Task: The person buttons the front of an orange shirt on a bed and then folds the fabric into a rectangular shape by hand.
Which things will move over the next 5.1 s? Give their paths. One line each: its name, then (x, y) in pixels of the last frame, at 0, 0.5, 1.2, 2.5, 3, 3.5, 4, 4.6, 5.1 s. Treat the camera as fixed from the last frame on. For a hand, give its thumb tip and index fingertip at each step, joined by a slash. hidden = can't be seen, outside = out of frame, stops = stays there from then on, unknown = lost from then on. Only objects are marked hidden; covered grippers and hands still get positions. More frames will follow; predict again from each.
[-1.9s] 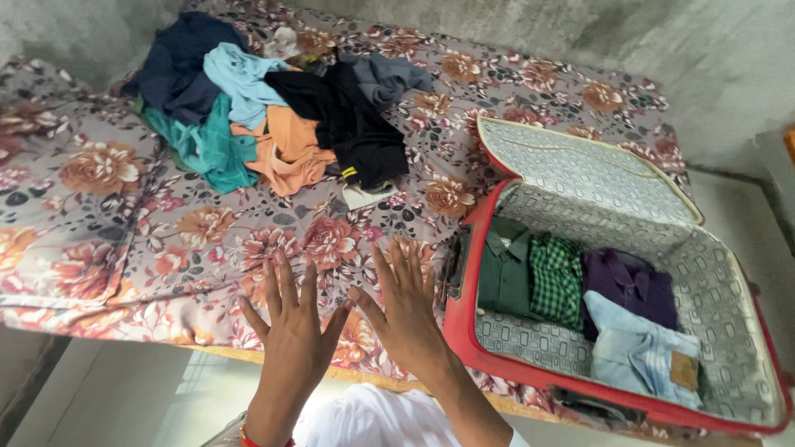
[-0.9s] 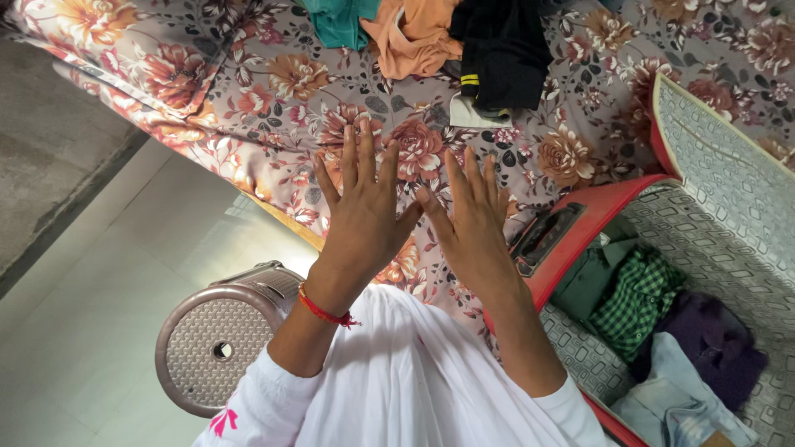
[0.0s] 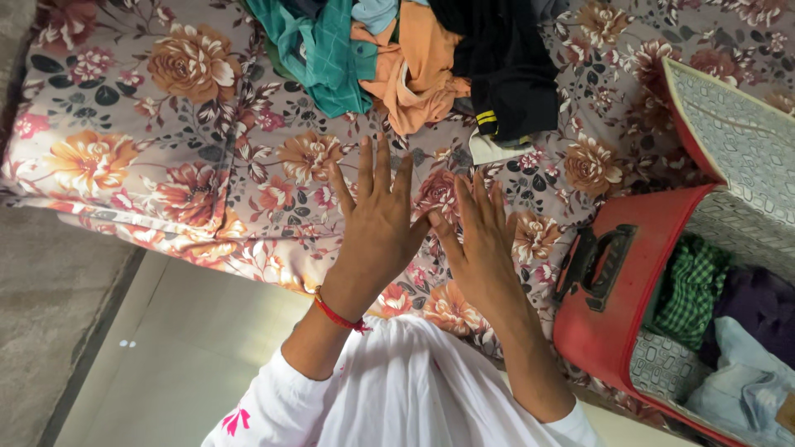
orange button-up shirt: (414, 72) (414, 72) (414, 72) (414, 72) (414, 72) (410, 52) (405, 47) (389, 74) (379, 91)
left hand: (431, 217)/(404, 154) (427, 216)/(398, 154) (419, 221)/(393, 156) (378, 122)/(365, 82) (378, 112)/(371, 85) (382, 78)/(377, 75) (377, 98)/(372, 109) (325, 137)/(327, 130) (347, 166)/(348, 164)
right hand: (436, 220)/(461, 179) (429, 211)/(454, 167) (425, 206)/(455, 169) (388, 111)/(414, 90) (386, 107)/(393, 86) (387, 92)/(398, 84) (363, 137)/(375, 126) (334, 158)/(345, 151) (378, 115)/(425, 108)

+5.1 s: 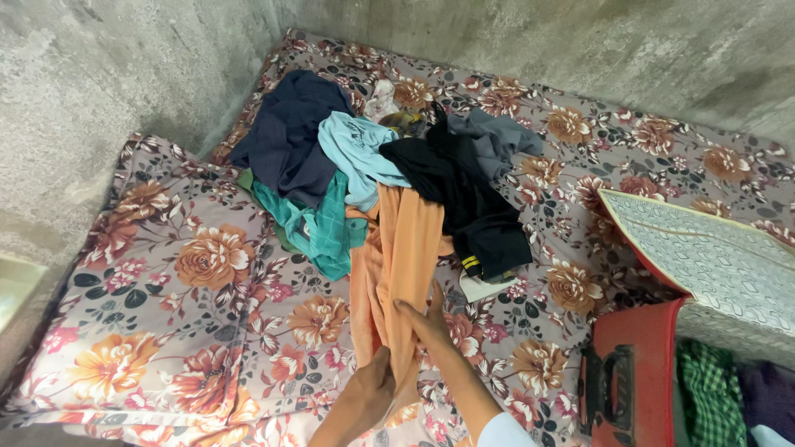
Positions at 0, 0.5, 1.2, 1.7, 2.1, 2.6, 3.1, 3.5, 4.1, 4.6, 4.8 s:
orange button-up shirt: (395, 279) (394, 304) (384, 334) (401, 381) (355, 327) (357, 307) stops
left hand: (388, 371)/(386, 366) (396, 419)/(405, 383) (352, 390)/(327, 379) (317, 419)/(307, 399) (270, 377)/(220, 350) (356, 384)/(344, 344) (367, 382)/(357, 349) unknown
right hand: (401, 306)/(437, 286) (417, 300)/(421, 283) (382, 407)/(378, 388) (452, 405)/(464, 385) (386, 386)/(402, 353) (388, 389)/(398, 355) (413, 349)/(430, 321) (442, 324)/(459, 302) (437, 319)/(451, 300) (404, 327)/(411, 307) (400, 340)/(408, 321)

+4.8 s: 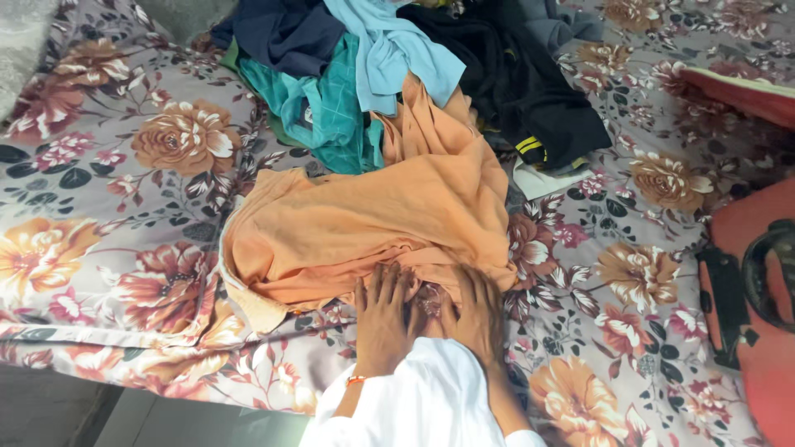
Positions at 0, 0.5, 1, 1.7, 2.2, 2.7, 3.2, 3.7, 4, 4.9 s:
orange button-up shirt: (385, 223) (379, 290) (380, 308) (398, 344) (365, 369) (300, 357) (322, 291) (323, 271) (312, 295) (389, 345)
left hand: (418, 304)/(405, 269) (404, 341)/(404, 324) (394, 361)/(394, 352) (370, 423)/(376, 393) (267, 420)/(274, 395) (248, 397)/(247, 377) (257, 348)/(259, 343) (278, 356)/(278, 344) (270, 359)/(273, 351) (346, 396)/(345, 382)
right hand: (445, 295)/(457, 265) (458, 342)/(510, 315) (467, 360)/(526, 337) (589, 396)/(592, 375) (391, 418)/(394, 397) (265, 382)/(270, 368) (284, 250)/(278, 244) (285, 238)/(282, 224) (303, 286)/(310, 276) (376, 376)/(372, 361)

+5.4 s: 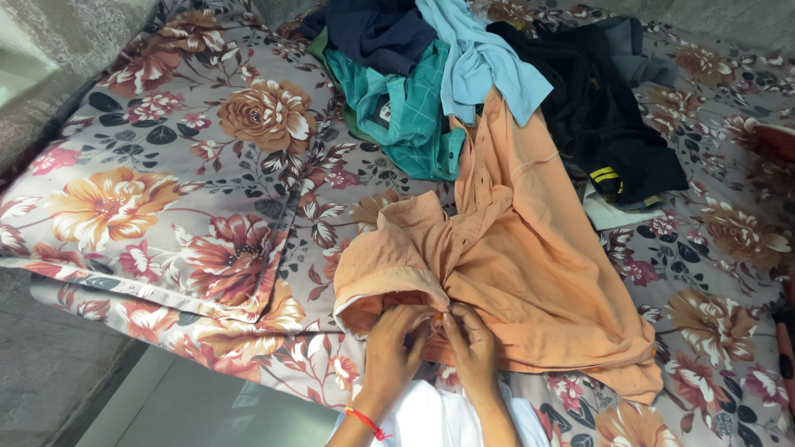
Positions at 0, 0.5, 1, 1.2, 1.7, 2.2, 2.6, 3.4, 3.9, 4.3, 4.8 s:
orange button-up shirt: (509, 267) (504, 262) (502, 262) (504, 261) (504, 260) (503, 261) (507, 264) (495, 262) (491, 257) stops
left hand: (427, 328)/(428, 311) (428, 320)/(427, 294) (422, 324)/(425, 293) (419, 323)/(414, 303) (425, 328)/(417, 306) (425, 327)/(427, 300) (425, 318)/(418, 304) (365, 300)/(360, 274) (416, 292)/(420, 262) (413, 295)/(408, 274) (402, 280)/(399, 272)
right hand: (446, 318)/(440, 310) (439, 319)/(443, 304) (441, 318)/(443, 304) (441, 317)/(443, 304) (442, 320)/(450, 313) (444, 319)/(445, 311) (438, 320)/(437, 309) (435, 327)/(450, 305) (432, 306)/(428, 293) (426, 309)/(427, 291) (426, 306)/(430, 294)

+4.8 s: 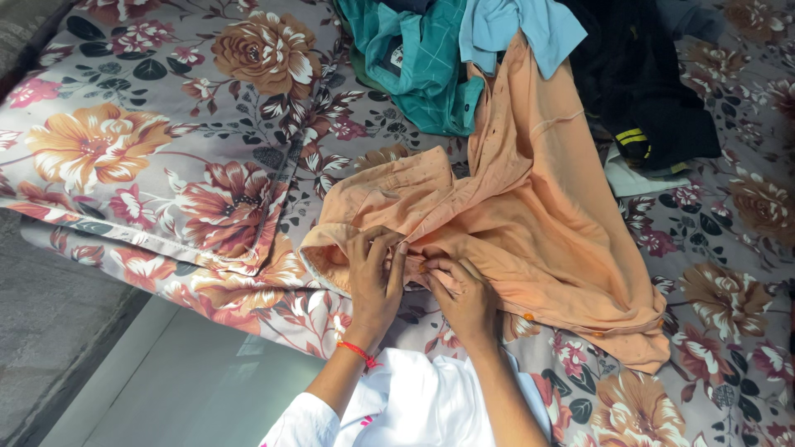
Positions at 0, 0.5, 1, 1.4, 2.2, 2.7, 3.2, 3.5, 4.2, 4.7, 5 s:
left hand: (407, 249)/(404, 240) (421, 271)/(419, 255) (421, 272)/(419, 256) (426, 273)/(425, 254) (422, 274)/(429, 254) (424, 272)/(429, 256) (424, 268)/(415, 252) (420, 260)/(412, 249) (412, 270)/(419, 242) (433, 267)/(423, 251) (434, 266)/(423, 256)
right hand: (429, 276)/(435, 264) (436, 272)/(437, 260) (438, 271)/(440, 258) (439, 268)/(439, 259) (439, 264)/(445, 253) (440, 266)/(444, 257) (435, 270)/(438, 255) (463, 265)/(462, 250) (482, 298)/(487, 284) (475, 293)/(484, 281) (478, 276)/(482, 264)

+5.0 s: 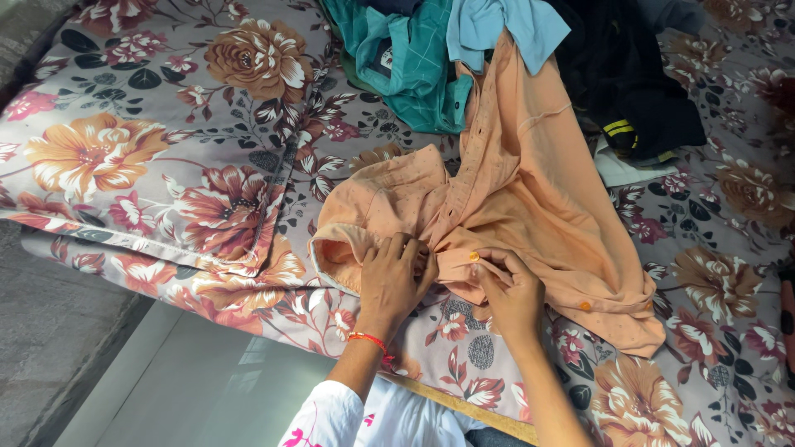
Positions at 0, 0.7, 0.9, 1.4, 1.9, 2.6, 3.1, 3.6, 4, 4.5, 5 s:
left hand: (433, 258)/(422, 248) (447, 254)/(438, 231) (463, 228)/(446, 205) (492, 234)/(491, 219) (492, 237)/(491, 220) (456, 253)/(452, 245) (461, 251)/(456, 242) (461, 264)/(458, 251) (461, 268)/(457, 252) (468, 273)/(457, 252) (468, 274)/(457, 254)

